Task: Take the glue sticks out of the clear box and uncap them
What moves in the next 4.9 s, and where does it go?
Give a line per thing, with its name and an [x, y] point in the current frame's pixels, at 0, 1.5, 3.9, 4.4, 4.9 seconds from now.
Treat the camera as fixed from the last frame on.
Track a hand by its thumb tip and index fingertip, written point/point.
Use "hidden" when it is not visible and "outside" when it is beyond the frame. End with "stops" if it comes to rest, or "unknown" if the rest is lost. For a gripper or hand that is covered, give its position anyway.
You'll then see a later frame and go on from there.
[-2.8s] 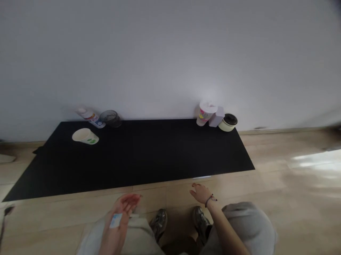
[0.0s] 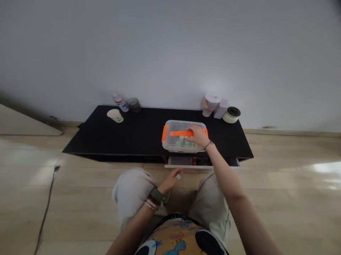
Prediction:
clear box with orange latches: [184, 141] [179, 138] [171, 132] [170, 131] [165, 127]
clear lid with orange handle: [184, 134] [180, 130] [215, 134] stops
green glue stick: hidden hidden [175, 133] [177, 135] [181, 137]
white glue cap: hidden hidden [172, 129] [178, 129] [189, 128]
left hand: [185, 173]/[185, 171] [161, 132]/[161, 130] [151, 140]/[155, 140] [152, 141]/[154, 141] unknown
right hand: [187, 137]/[187, 133] [199, 131]/[199, 131] [192, 120]/[191, 120] unknown

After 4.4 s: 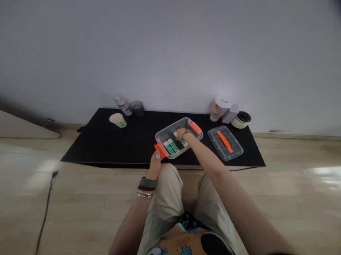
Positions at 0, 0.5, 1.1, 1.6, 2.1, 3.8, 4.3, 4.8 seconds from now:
clear box with orange latches: [178, 139] [174, 135] [165, 127] stops
green glue stick: [187, 144] [194, 148] [194, 179] [182, 170] [188, 158] [204, 138] stops
yellow glue stick: [175, 132] [175, 132] [175, 132] [175, 132] [175, 132] [177, 135] [192, 178] [169, 182]
white glue cap: [189, 137] [204, 140] [203, 169] [206, 147] [208, 137] stops
yellow glue cap: [173, 129] [173, 129] [173, 129] [173, 129] [173, 129] [179, 127] [210, 131] [253, 136]

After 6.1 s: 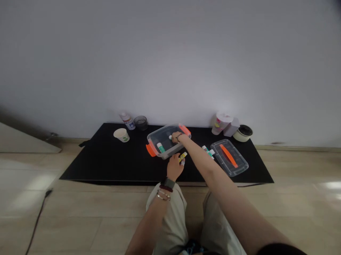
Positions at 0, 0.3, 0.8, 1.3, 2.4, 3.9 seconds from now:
green glue stick: [173, 139] [176, 137] [199, 193] [185, 172] [181, 156] [181, 156]
green glue stick: [161, 148] [161, 148] [161, 148] [161, 148] [162, 142] [197, 175]
yellow glue stick: [182, 157] [188, 162] stops
white glue cap: [170, 137] [172, 132] [204, 185] [203, 160] [201, 151] [201, 151]
white glue cap: [159, 145] [159, 145] [159, 145] [159, 145] [162, 136] [208, 160]
left hand: [183, 159]/[181, 155] [171, 154]/[178, 153] [206, 194]/[204, 196] [188, 176]/[187, 177] [172, 168]/[171, 163] [196, 179]/[193, 181]
right hand: [171, 135]/[172, 137] [180, 147]/[174, 145] [197, 181]/[202, 187] [205, 158]/[207, 158] [160, 145]/[159, 145] [207, 163]/[209, 160]

